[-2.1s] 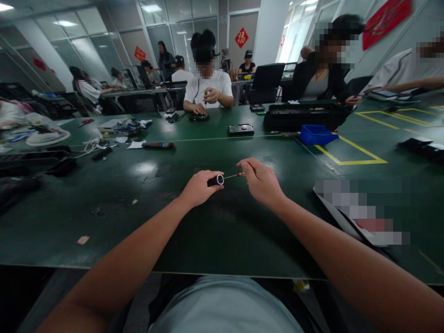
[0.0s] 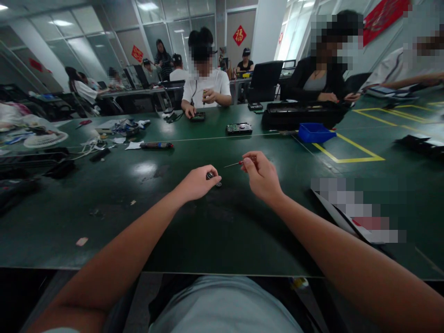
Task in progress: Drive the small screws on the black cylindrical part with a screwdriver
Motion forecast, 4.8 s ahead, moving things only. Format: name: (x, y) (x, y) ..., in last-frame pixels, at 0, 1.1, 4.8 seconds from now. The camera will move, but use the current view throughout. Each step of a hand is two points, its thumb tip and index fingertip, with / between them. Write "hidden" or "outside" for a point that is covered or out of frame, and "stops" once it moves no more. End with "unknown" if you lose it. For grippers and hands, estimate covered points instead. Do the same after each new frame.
black cylindrical part with silver rim: (212, 178) (165, 172) hidden
left hand: (221, 178)/(218, 179) (172, 161)/(174, 163) unknown
right hand: (246, 159)/(243, 159) (242, 162)/(239, 162) (238, 165)/(235, 167)

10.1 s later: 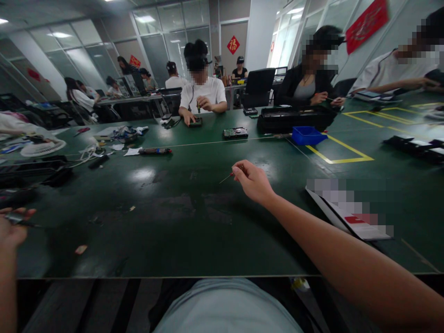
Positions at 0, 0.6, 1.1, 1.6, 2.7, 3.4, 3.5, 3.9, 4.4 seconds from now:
black cylindrical part with silver rim: hidden hidden (99, 179) (208, 179) (224, 183) stops
small red-handled screwdriver: (232, 174) (233, 173) (233, 174) (240, 165) (244, 162) (238, 172) stops
right hand: (234, 168)/(232, 172) (234, 168)/(232, 171) (234, 168)/(233, 171) (244, 159)/(241, 162) (251, 154)/(248, 158) (241, 165)/(239, 168) (241, 165)/(239, 167) (243, 164)/(240, 166) (244, 164)/(242, 167)

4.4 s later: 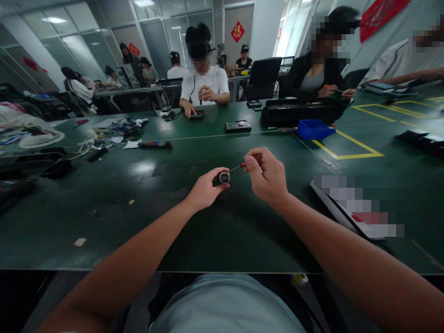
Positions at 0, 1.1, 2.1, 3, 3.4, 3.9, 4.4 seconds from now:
right hand: (248, 158)/(245, 161) (247, 160)/(245, 163) (240, 160)/(242, 165) (245, 155)/(242, 155) (253, 148)/(250, 157) (246, 156)/(244, 160) (244, 157)/(243, 161)

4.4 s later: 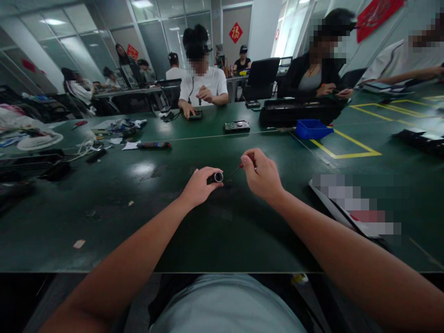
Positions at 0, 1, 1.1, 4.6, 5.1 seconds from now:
black cylindrical part with silver rim: (216, 178) (226, 177) (227, 178) hidden hidden

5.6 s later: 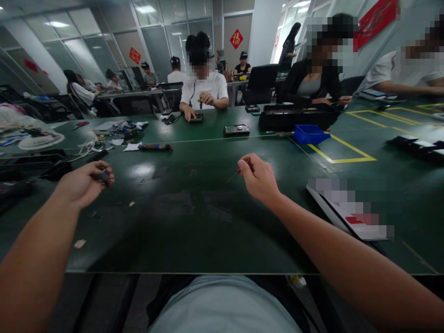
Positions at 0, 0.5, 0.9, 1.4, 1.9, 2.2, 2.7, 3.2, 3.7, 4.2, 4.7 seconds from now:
black cylindrical part with silver rim: (101, 176) (212, 176) (218, 180) (214, 181) (215, 182) (214, 180) (214, 181) (214, 182) (215, 183) (214, 181) (214, 179)
left hand: (105, 172)/(106, 168) (219, 184)/(222, 176) (224, 187)/(225, 176) (223, 187)/(223, 174) (222, 188)/(223, 176) (221, 186)/(222, 174) (221, 186)/(222, 174) (220, 187)/(222, 175) (222, 188)/(223, 176) (221, 186)/(223, 174) (221, 185)/(223, 172)
right hand: (240, 161)/(239, 166) (253, 150)/(248, 159) (244, 159)/(241, 162) (230, 171)/(239, 175) (235, 166)/(234, 173) (238, 168)/(231, 162) (238, 168)/(230, 166) (239, 166)/(233, 166) (237, 165)/(233, 168) (235, 165)/(232, 166) (245, 155)/(242, 162)

